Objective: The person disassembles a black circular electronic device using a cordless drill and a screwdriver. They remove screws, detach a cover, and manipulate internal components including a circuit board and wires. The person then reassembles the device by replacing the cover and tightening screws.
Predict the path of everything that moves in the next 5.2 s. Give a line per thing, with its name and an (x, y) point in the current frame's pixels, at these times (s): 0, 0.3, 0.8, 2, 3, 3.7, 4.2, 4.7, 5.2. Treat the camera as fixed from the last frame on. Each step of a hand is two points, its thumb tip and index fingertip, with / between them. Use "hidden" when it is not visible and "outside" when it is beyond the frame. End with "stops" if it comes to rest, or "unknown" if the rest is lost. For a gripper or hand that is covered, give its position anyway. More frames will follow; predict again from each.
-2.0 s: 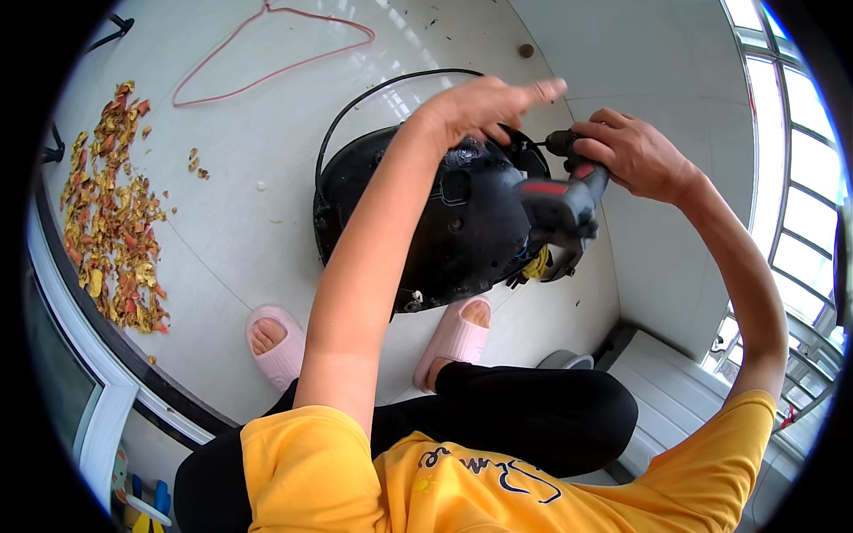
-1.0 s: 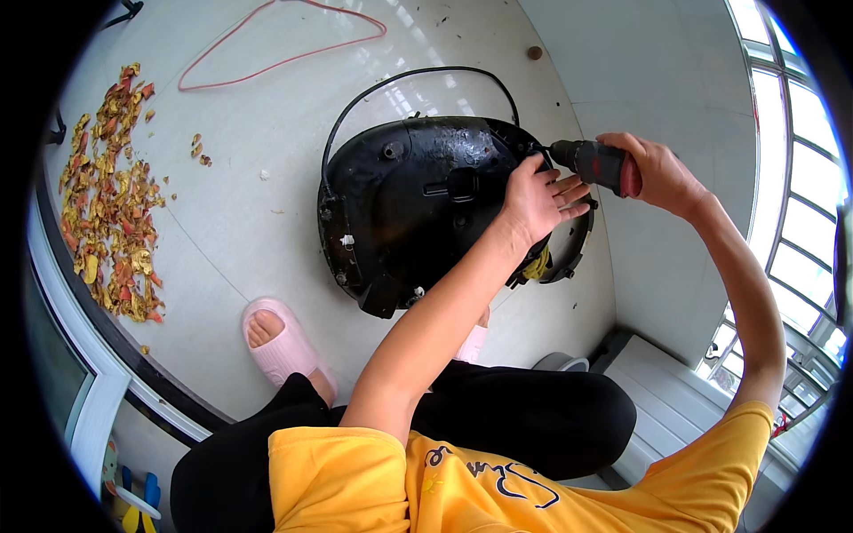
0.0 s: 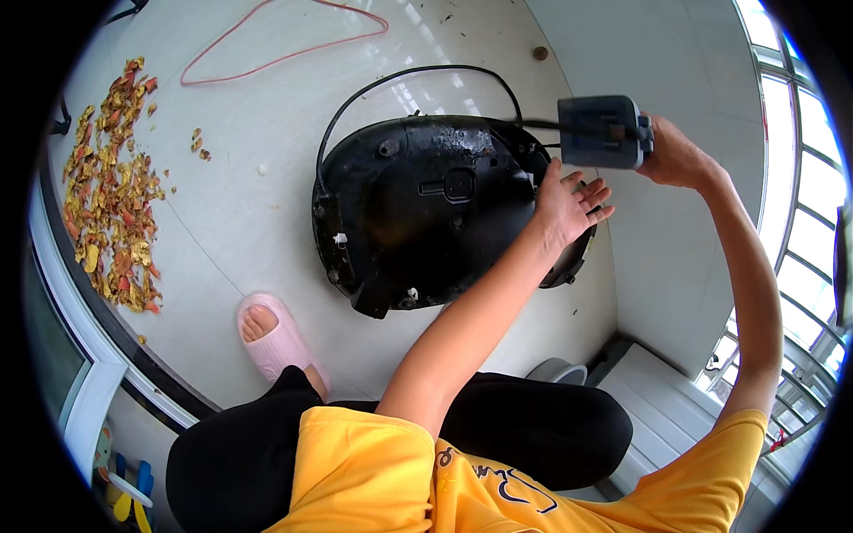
red and grey cordless drill: (606, 136) (609, 186) (606, 193) (624, 134) (622, 180) (590, 276) (563, 281) stops
black round electric grill: (437, 211) (437, 211) (437, 211) (437, 211) (437, 211) (456, 187) (447, 210) (441, 209) (440, 209)
left hand: (561, 154)/(598, 171) (592, 182)/(609, 201) (631, 235)/(612, 204) (553, 145)/(584, 166) (560, 165)/(583, 183) (529, 110)/(533, 101) (514, 136)/(519, 131) (509, 134)/(510, 125) (508, 133)/(511, 126)
right hand: (631, 164)/(611, 133) (622, 178)/(598, 164) (604, 159)/(627, 143) (618, 164)/(623, 146) (620, 161)/(620, 127) (591, 279)/(590, 263) (563, 283)/(561, 271) stops

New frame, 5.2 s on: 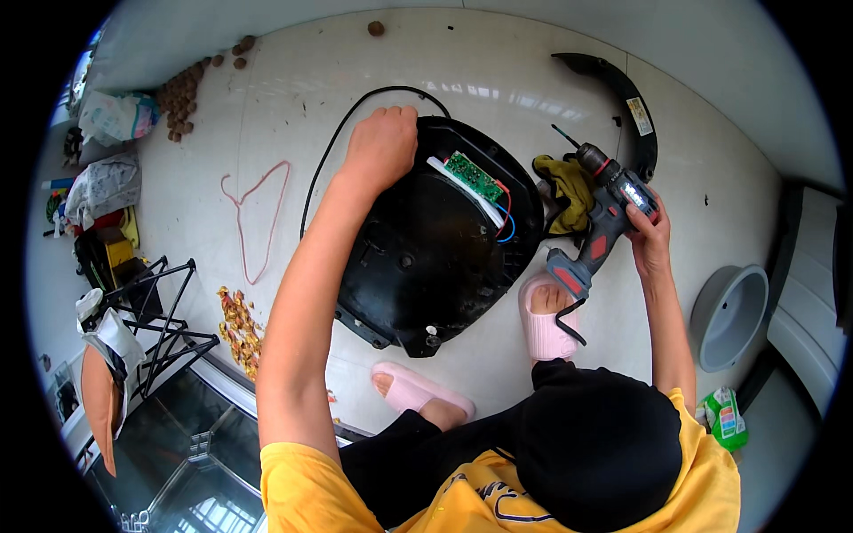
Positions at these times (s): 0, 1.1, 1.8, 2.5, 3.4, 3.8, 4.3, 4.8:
red and grey cordless drill: (610, 213) (593, 211) (658, 244) (655, 270) stops
black round electric grill: (437, 233) (434, 233) (435, 236) (436, 240) (428, 238) (430, 248) (428, 250) (422, 250)
control panel with green circuit board: (475, 177) (475, 177) (475, 177) (475, 177) (483, 191) (473, 244) (462, 272) (465, 262)
left hand: (409, 132)/(403, 125) (408, 131)/(399, 131) (482, 121)/(481, 113) (487, 163)/(492, 144) (499, 162)/(497, 157) (462, 230)/(476, 208) (450, 289)/(470, 229) (453, 258)/(478, 214)
right hand: (632, 206)/(637, 183) (610, 205)/(624, 183) (679, 247)/(675, 225) (674, 274)/(677, 249) (676, 259)/(686, 249) (523, 238)/(493, 225) (511, 300)/(488, 262) (488, 290)/(489, 249)

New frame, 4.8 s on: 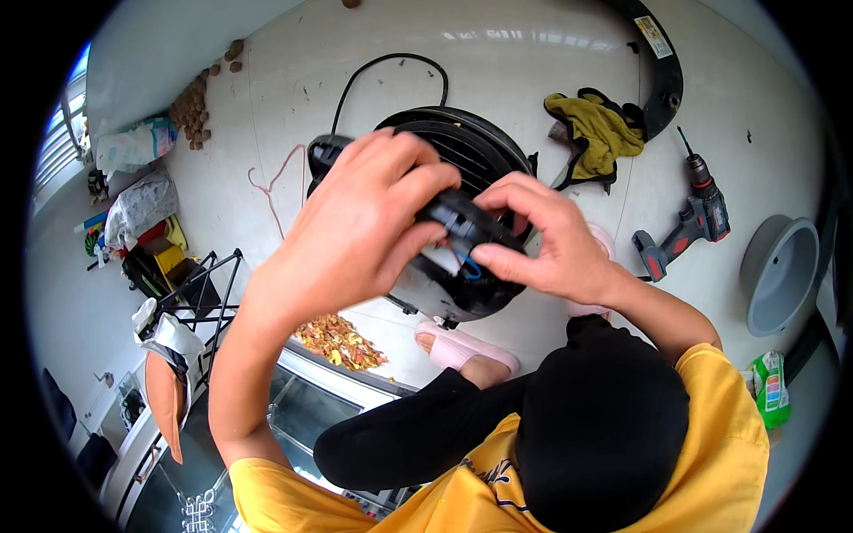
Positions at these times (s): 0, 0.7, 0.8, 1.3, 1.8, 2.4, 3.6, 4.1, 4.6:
black round electric grill: (433, 213) (450, 194) (452, 196) (459, 192) (444, 195) (448, 195) (436, 194) stops
control panel with green circuit board: (446, 233) (483, 136) (486, 137) (470, 126) (470, 126) (470, 126) (478, 113) (474, 104) (456, 127)
left hand: (435, 230)/(454, 180) (462, 143)/(460, 135) (472, 155)/(470, 148) (384, 206)/(387, 194) (384, 297)/(391, 289) (405, 295)/(413, 279) (354, 323)/(363, 302) (356, 325)/(364, 303) (393, 321)/(396, 295)
right hand: (484, 257)/(484, 211) (527, 136)/(540, 122) (518, 130)/(534, 113) (537, 123)/(542, 113) (562, 200)/(563, 201) (569, 158)/(587, 164) (559, 180)/(575, 188) (561, 178)/(576, 186) (570, 181)/(584, 188)

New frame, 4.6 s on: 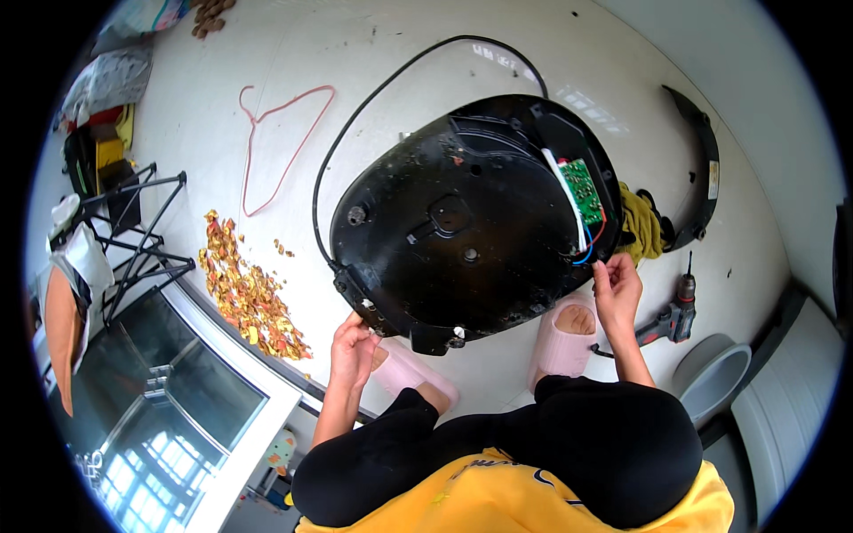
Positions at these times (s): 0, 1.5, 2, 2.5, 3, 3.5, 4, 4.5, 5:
red and grey cordless drill: (673, 320) (673, 320) (667, 320) (679, 319) (635, 439) (504, 399) (498, 396) (488, 386) (487, 396)
control panel with green circuit board: (581, 192) (564, 177) stops
left hand: (366, 333)/(376, 305) (396, 310)/(407, 315) (438, 336)/(452, 322) (429, 311)/(448, 301) (478, 357)/(503, 350) (456, 339)/(493, 344) (452, 337)/(481, 340) (448, 324)/(481, 330) (456, 301)/(490, 313)
right hand: (595, 262)/(604, 272) (668, 291)/(672, 286) (654, 328)/(654, 327) (677, 313)/(675, 314) (601, 466)/(621, 417) (498, 412)/(503, 390) (489, 411)/(494, 396) (477, 405)/(482, 387) (521, 405)/(465, 366)

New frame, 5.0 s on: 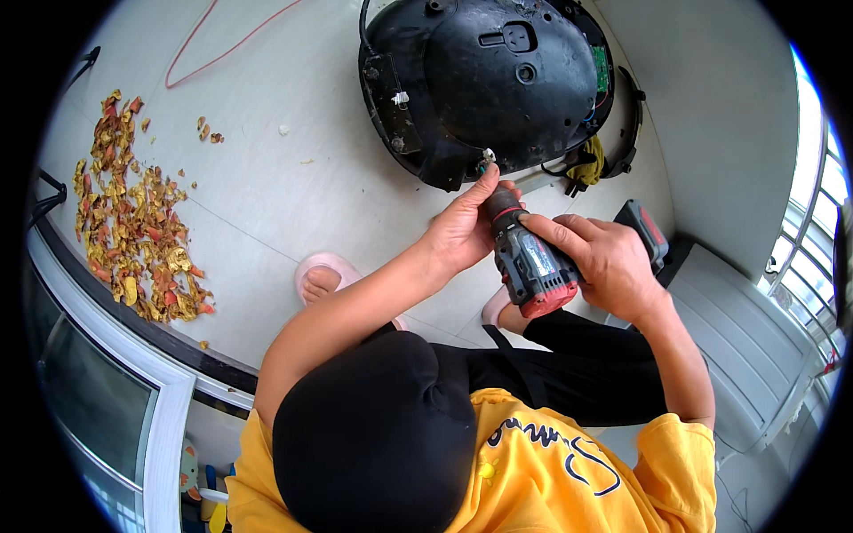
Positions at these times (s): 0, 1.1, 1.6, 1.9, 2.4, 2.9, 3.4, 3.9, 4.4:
red and grey cordless drill: (544, 259) (530, 230) (533, 254) (550, 244) (582, 178) (585, 158) (544, 249) (560, 240) (664, 215)
left hand: (485, 163)/(510, 184) (480, 182)/(520, 212) (530, 330)/(535, 303) (568, 321)/(576, 285) (522, 152)/(558, 162) (522, 161)/(554, 181) (501, 149)/(547, 169) (509, 154)/(560, 163) (459, 188)/(458, 179)
right hand: (571, 268)/(533, 213) (591, 240)/(554, 186) (570, 280)/(541, 194) (543, 257)/(581, 187) (591, 248)/(546, 213) (579, 228)/(593, 174) (570, 248)/(523, 251) (558, 246)/(591, 185) (678, 218)/(683, 182)

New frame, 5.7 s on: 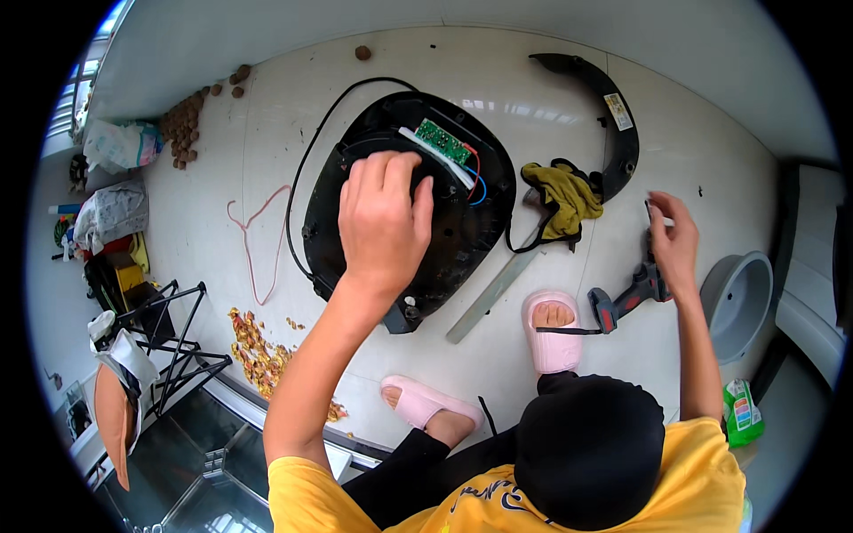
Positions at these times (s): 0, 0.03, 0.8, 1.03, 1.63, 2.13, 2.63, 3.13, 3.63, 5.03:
control panel with green circuit board: (444, 143) (444, 143) (444, 143) (444, 143) (444, 165) (446, 160) (465, 155) (465, 154) (471, 153) (471, 259)
left hand: (423, 181)/(417, 164) (431, 166)/(426, 149) (451, 133)/(467, 118) (442, 138)/(461, 122) (444, 134)/(477, 112) (443, 123)/(470, 109) (464, 123)/(484, 114) (458, 120)/(482, 103) (446, 135)/(467, 124) (429, 293)/(428, 261)
right hand: (656, 208)/(657, 197) (635, 199)/(633, 188) (506, 167)/(504, 163) (503, 176)/(504, 170) (495, 164)/(496, 143) (500, 164)/(490, 143) (505, 154)/(499, 129) (505, 152)/(499, 136) (506, 149)/(495, 129) (523, 238)/(512, 225)

